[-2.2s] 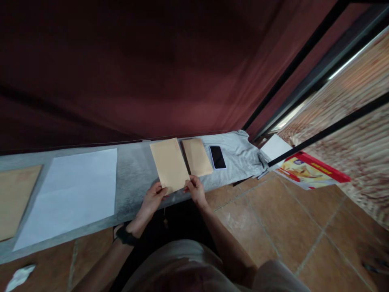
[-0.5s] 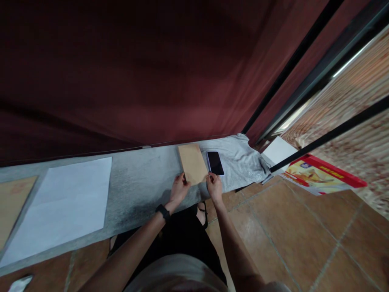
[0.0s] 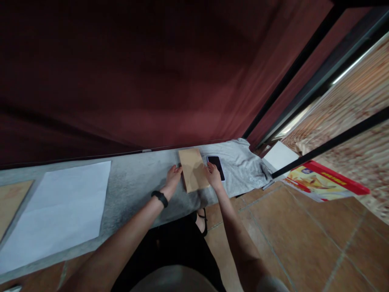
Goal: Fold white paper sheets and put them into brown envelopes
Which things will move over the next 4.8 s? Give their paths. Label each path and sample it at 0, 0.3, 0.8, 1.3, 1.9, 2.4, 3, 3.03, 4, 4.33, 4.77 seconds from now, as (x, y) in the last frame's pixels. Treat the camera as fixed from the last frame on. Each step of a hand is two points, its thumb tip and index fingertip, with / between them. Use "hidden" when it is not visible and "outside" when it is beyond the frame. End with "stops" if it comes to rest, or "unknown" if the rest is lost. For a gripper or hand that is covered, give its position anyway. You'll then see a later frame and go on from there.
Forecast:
white paper sheet: (62, 209) (62, 209) (62, 209) (62, 209) (61, 214) (146, 186) (149, 185) (150, 185) (146, 189) stops
left hand: (183, 168)/(181, 167) (184, 161)/(183, 164) (182, 163)/(180, 163) (127, 210)/(121, 197) (97, 219)/(101, 214) (162, 205)/(168, 198) (131, 211)/(129, 199) (131, 211)/(130, 199) (134, 220)/(146, 204) (151, 210)/(154, 197) (147, 225)/(151, 208)
right hand: (206, 167)/(205, 163) (202, 161)/(199, 161) (201, 161)/(199, 159) (167, 205)/(164, 195) (166, 206)/(164, 196) (170, 188)/(169, 181) (172, 185)/(167, 179) (172, 185)/(166, 179) (166, 195)/(163, 185) (158, 207)/(156, 195) (159, 207)/(157, 195)

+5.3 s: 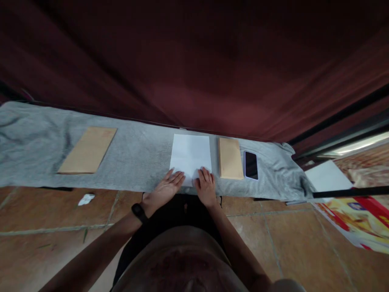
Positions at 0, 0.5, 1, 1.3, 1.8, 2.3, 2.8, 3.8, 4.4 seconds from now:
left hand: (173, 186)/(186, 179) (173, 185)/(184, 177) (173, 186)/(184, 178) (183, 186)/(186, 174) (192, 171)/(196, 162) (192, 154)/(194, 146) (192, 147)/(192, 139) (187, 168)/(192, 160) (187, 177)/(191, 169)
right hand: (197, 181)/(198, 171) (193, 180)/(192, 170) (190, 181)/(188, 171) (189, 182)/(188, 172) (188, 181)/(188, 172) (188, 180)/(188, 170) (188, 180)/(187, 169) (189, 180)/(187, 172) (191, 169)/(189, 162)

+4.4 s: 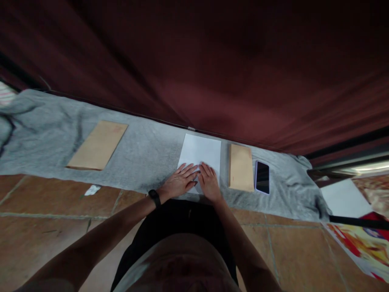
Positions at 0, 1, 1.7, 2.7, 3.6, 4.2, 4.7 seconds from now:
left hand: (195, 184)/(199, 174) (194, 183)/(199, 174) (195, 183)/(199, 174) (192, 179)/(190, 162) (195, 177)/(192, 163) (189, 179)/(184, 164) (181, 183)/(178, 169)
right hand: (199, 175)/(198, 167) (199, 153)/(200, 145) (200, 158)/(201, 150) (207, 173)/(211, 163) (202, 184)/(205, 173) (208, 191)/(212, 180) (212, 195)/(216, 184)

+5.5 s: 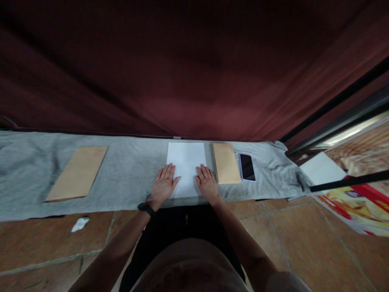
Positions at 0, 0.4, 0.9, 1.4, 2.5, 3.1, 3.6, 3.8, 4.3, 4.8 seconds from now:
left hand: (178, 179)/(175, 167) (172, 191)/(172, 178) (171, 198)/(173, 186) (165, 199)/(175, 189) (164, 195)/(165, 193) (165, 185)/(164, 190) (167, 186)/(166, 191) (167, 187)/(166, 191) (165, 194)/(166, 193) (167, 180)/(164, 187)
right hand: (197, 178)/(197, 168) (202, 189)/(201, 179) (201, 197)/(200, 185) (201, 197)/(200, 185) (205, 192)/(202, 190) (205, 185)/(205, 188) (205, 183)/(205, 185) (205, 185)/(204, 185) (205, 187)/(205, 189) (204, 179)/(204, 182)

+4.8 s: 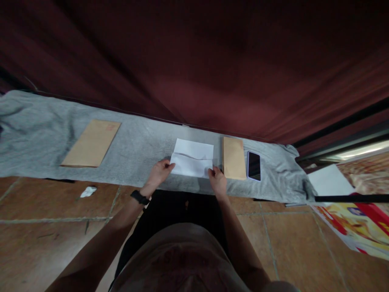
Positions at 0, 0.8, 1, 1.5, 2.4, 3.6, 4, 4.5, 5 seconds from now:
white paper sheet: (192, 159) (203, 145) (201, 152) (186, 162) (187, 159) stops
left hand: (174, 165)/(171, 171) (178, 154)/(175, 158) (178, 152)/(175, 155) (174, 157)/(171, 160) (186, 154)/(186, 144) (186, 151)/(186, 141) (186, 151)/(186, 141) (186, 153)/(187, 144) (188, 173)/(191, 163)
right hand: (210, 170)/(209, 173) (238, 138)/(235, 142) (234, 131)/(232, 134) (207, 172)/(207, 160) (194, 178)/(195, 168) (196, 144)/(198, 137) (192, 154)/(195, 144) (196, 165)/(198, 155) (197, 165)/(199, 156)

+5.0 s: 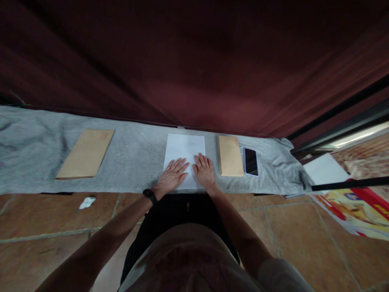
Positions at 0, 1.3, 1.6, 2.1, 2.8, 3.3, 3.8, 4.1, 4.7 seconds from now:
white paper sheet: (185, 161) (185, 160) (184, 162) (183, 164) (184, 158) (184, 155) stops
left hand: (186, 174)/(189, 165) (167, 179)/(166, 178) (164, 180)/(164, 180) (157, 186)/(169, 182) (166, 169)/(164, 174) (167, 162)/(165, 166) (168, 158)/(165, 161) (169, 157)/(165, 160) (169, 155)/(165, 158)
right hand: (194, 166)/(195, 156) (205, 178)/(202, 178) (204, 179)/(202, 181) (207, 187)/(197, 182) (203, 170)/(202, 174) (203, 163)/(203, 165) (203, 160)/(204, 162) (203, 158)/(204, 159) (199, 157)/(196, 153)

